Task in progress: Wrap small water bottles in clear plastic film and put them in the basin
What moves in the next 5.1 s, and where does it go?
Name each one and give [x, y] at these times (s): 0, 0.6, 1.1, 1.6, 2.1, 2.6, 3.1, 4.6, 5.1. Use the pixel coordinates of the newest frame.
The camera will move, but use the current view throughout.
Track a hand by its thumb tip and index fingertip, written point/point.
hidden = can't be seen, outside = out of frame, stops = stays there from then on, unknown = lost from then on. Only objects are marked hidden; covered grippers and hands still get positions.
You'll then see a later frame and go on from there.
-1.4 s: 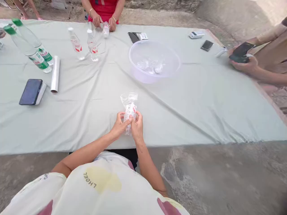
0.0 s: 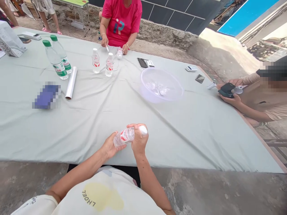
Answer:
small water bottle with red label: [128, 136] [128, 93] [126, 75] stops
small water bottle with red label: [109, 65] [109, 65] [109, 65] [109, 65] [111, 81] [108, 93] stops
sheet of clear plastic film: hidden hidden hidden hidden hidden hidden [160, 86] [121, 123] [127, 120]
left hand: [118, 132]/[122, 135] [118, 132]/[123, 128] [118, 133]/[123, 129] [119, 132]/[124, 130] [119, 132]/[124, 130] [119, 131]/[124, 129] [118, 132]/[124, 131] [102, 115]/[104, 122] [111, 122]/[113, 119]
right hand: [135, 125]/[135, 128] [132, 80]/[132, 84] [122, 69]/[127, 68] [112, 58]/[114, 50] [109, 76]/[111, 74] [142, 75]/[145, 78] [163, 84]/[166, 86] [135, 126]/[139, 127] [140, 123]/[142, 117]

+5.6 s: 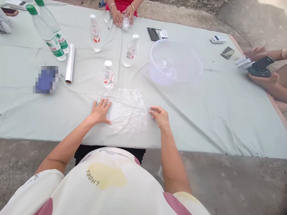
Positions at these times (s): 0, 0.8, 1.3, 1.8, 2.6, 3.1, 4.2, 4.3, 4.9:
small water bottle with red label: [108, 75] [107, 75] [116, 90] [108, 111] [104, 111] [106, 108] [106, 112] [108, 117] [109, 114]
sheet of clear plastic film: [127, 110] [122, 112] [122, 112] [122, 112] [122, 111] [123, 108] [122, 110] [119, 117] [120, 120]
left hand: [112, 123]/[112, 101] [112, 125]/[113, 102] [112, 124]/[112, 99] [96, 117]/[95, 112] [103, 127]/[103, 127] [94, 96]/[92, 96] [102, 129]/[98, 129] [106, 132]/[103, 132] [104, 129]/[108, 129]
right hand: [152, 110]/[152, 107] [111, 82]/[112, 63] [120, 88]/[116, 92] [108, 108]/[111, 109] [105, 110]/[110, 104] [103, 115]/[113, 104] [98, 98]/[92, 98] [95, 98]/[93, 101] [114, 97]/[112, 99]

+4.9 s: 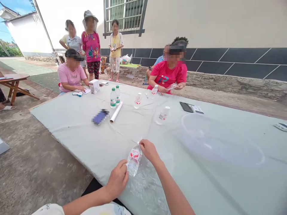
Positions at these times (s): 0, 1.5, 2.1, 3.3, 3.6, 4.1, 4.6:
small water bottle with red label: [135, 159] [160, 176] [150, 153] [171, 121] stops
small water bottle with red label: [154, 91] [154, 91] [154, 91] [154, 91] [154, 91] [154, 91] [147, 102]
sheet of clear plastic film: [143, 173] [161, 177] [152, 146] [171, 121] [172, 120] hidden hidden
left hand: [125, 172]/[129, 176] [159, 179]/[158, 172] [148, 164]/[148, 156] [149, 149]/[153, 154] [150, 149]/[153, 153] [151, 152]/[155, 154] [152, 153]/[156, 155]
right hand: [143, 145]/[140, 146] [158, 163]/[162, 166] [163, 148]/[165, 145] [172, 112]/[178, 114] [171, 115]/[178, 114] [152, 102]/[155, 94] [149, 107]/[150, 104]

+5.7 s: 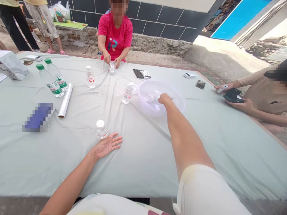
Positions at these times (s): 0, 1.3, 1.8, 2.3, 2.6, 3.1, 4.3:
small water bottle with red label: [101, 130] [101, 130] [101, 130] [101, 130] [101, 130] [101, 128] [98, 161]
sheet of clear plastic film: [155, 97] [106, 181] [103, 172] [101, 166] [115, 161] [107, 169] [107, 169]
left hand: [113, 135]/[118, 134] [102, 151]/[103, 148] [97, 163]/[97, 161] [104, 178]/[109, 166] [100, 181]/[105, 158] [101, 187]/[106, 158] [88, 151]/[86, 148]
right hand: [155, 95]/[156, 93] [125, 162]/[126, 160] [127, 156]/[129, 152] [119, 155]/[119, 151] [137, 134]/[137, 135] [101, 139]/[105, 123] [93, 164]/[103, 157]

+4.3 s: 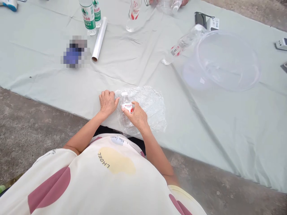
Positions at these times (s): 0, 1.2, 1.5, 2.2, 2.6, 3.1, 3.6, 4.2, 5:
small water bottle with red label: [127, 107] [137, 90] [135, 93] [146, 91] [154, 94] [163, 99] [172, 99] [168, 105] [158, 101]
sheet of clear plastic film: [143, 110] [157, 97] [155, 96] [155, 100] [166, 98] [172, 100] [182, 100] [181, 105] [165, 99]
left hand: [118, 98]/[115, 96] [125, 84]/[125, 85] [125, 112]/[121, 113] [148, 116]/[148, 116] [161, 126]/[162, 117] [166, 135]/[165, 133] [163, 107]/[169, 104] [176, 110]/[166, 101] [148, 90]/[147, 97]
right hand: [123, 109]/[130, 107] [139, 86]/[144, 83] [129, 79]/[126, 80] [155, 84]/[149, 84] [170, 86]/[165, 86] [170, 95]/[169, 90] [171, 102]/[177, 96] [175, 106]/[167, 106] [190, 98]/[175, 96]

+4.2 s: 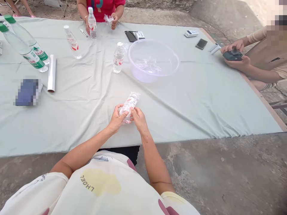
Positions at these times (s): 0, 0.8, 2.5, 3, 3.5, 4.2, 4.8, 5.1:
small water bottle with red label: [128, 108] [117, 109] [105, 61] stops
sheet of clear plastic film: [129, 107] [115, 109] hidden hidden hidden hidden hidden hidden
sheet of clear plastic film: hidden hidden hidden [153, 66] [149, 64] [113, 103] [97, 110] [96, 115]
left hand: [130, 111]/[124, 106] [97, 106]/[104, 110] [130, 135]/[130, 124] [122, 128]/[126, 127] [121, 127]/[124, 127] [103, 106]/[101, 107] [81, 117]/[80, 115] [91, 118]/[94, 120]
right hand: [131, 108]/[130, 109] [136, 98]/[128, 100] [140, 51]/[142, 54] [157, 62]/[154, 63] [150, 55]/[151, 59] [130, 116]/[128, 115] [114, 109]/[117, 108] [100, 112]/[104, 114]

